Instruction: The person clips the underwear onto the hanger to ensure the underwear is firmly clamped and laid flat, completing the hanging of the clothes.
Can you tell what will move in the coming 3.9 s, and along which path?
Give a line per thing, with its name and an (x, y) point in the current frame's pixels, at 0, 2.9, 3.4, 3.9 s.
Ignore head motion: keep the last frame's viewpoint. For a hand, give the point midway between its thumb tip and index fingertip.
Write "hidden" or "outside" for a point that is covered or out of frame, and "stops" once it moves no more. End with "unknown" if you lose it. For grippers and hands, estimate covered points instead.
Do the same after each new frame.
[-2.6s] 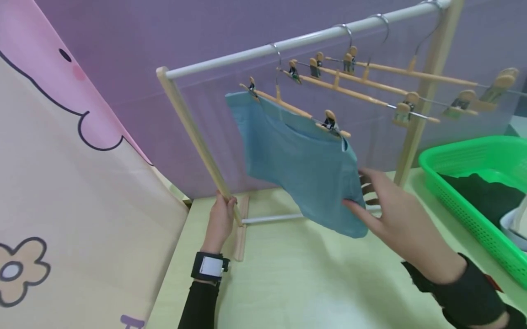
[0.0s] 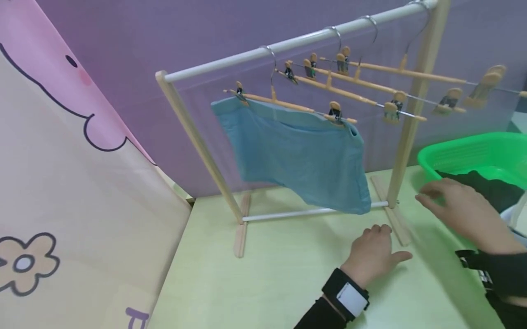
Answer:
black underwear: (492, 190) (469, 172) (470, 187) (472, 204)
left hand: (402, 245) (498, 234) (498, 233) (507, 231)
right hand: (417, 195) (495, 159) unknown

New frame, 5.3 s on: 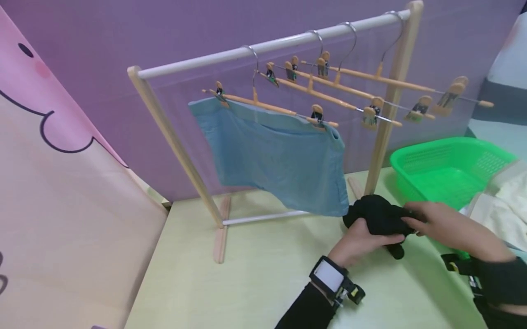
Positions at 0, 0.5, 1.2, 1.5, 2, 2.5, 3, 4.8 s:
black underwear: (380, 218) (379, 227) (372, 257) (351, 247) (355, 250) (354, 250) (348, 257) (316, 233)
left hand: (398, 228) (353, 207) (346, 229) (341, 221) (333, 227) (320, 233) (325, 216) (245, 197)
right hand: (401, 219) (397, 219) (377, 224) (342, 241) (351, 242) (349, 236) (337, 228) (377, 219)

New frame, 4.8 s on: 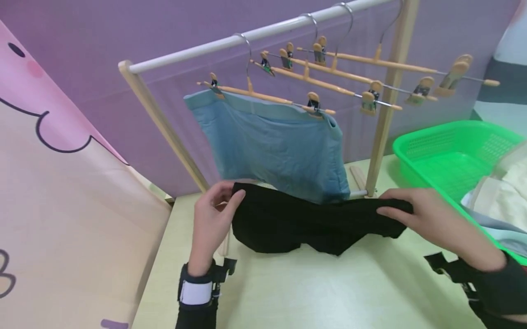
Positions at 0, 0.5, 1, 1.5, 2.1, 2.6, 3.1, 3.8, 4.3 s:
black underwear: (317, 224) (336, 280) (332, 281) (331, 280) (328, 276) stops
left hand: (244, 191) (245, 224) (283, 254) (281, 246) (207, 191) (209, 182) (211, 187) stops
right hand: (379, 208) (392, 223) (359, 242) (360, 253) (363, 252) (361, 252) (357, 241) (366, 147) (365, 107)

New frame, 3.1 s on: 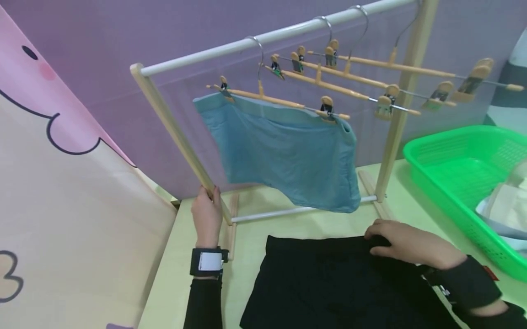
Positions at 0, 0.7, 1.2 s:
right hand: (367, 247) (379, 152) (379, 111)

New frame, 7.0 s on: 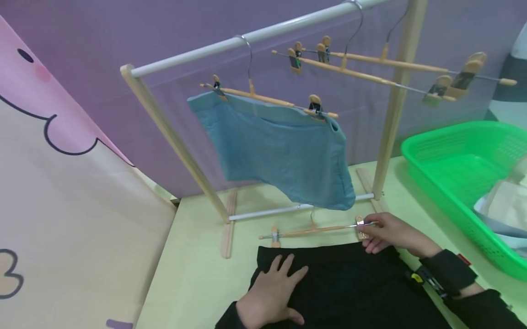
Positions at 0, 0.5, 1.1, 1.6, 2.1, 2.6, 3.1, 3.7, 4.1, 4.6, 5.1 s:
black underwear: (334, 290) (339, 290) (339, 290) (340, 290) (340, 290) (344, 288) (348, 284) (348, 285) (347, 285) stops
wooden clip hanger: (314, 229) (299, 235) (315, 233) (321, 231) (321, 231) (322, 231) (321, 232) (322, 233) (317, 232) stops
left hand: (309, 293) (360, 241) (369, 220) (364, 219) (363, 220) (364, 215) (367, 216) (343, 222) (301, 226) (272, 253) (271, 255)
right hand: (357, 230) (361, 234) (360, 229) (381, 242) (378, 244) (372, 236) (372, 226) (372, 228) (374, 229) (374, 229) (344, 231)

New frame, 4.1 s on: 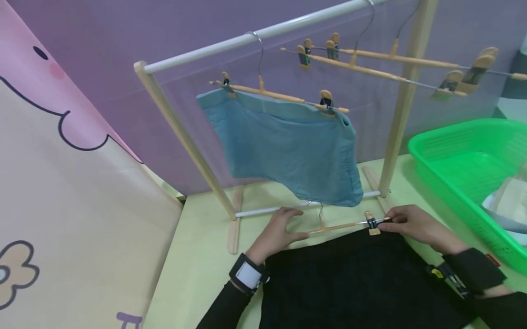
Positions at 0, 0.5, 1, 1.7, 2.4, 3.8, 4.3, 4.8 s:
black underwear: (354, 281) (352, 281) (351, 282) (350, 286) (349, 285) (344, 285) stops
wooden clip hanger: (324, 229) (323, 230) (323, 230) (323, 230) (324, 229) (327, 225) (328, 226) (335, 227)
left hand: (308, 223) (279, 250) (277, 251) (278, 251) (276, 248) (280, 246) (278, 241) (278, 240)
right hand: (381, 226) (382, 226) (351, 228) (284, 240) (282, 232) (278, 224) (278, 227) (284, 223)

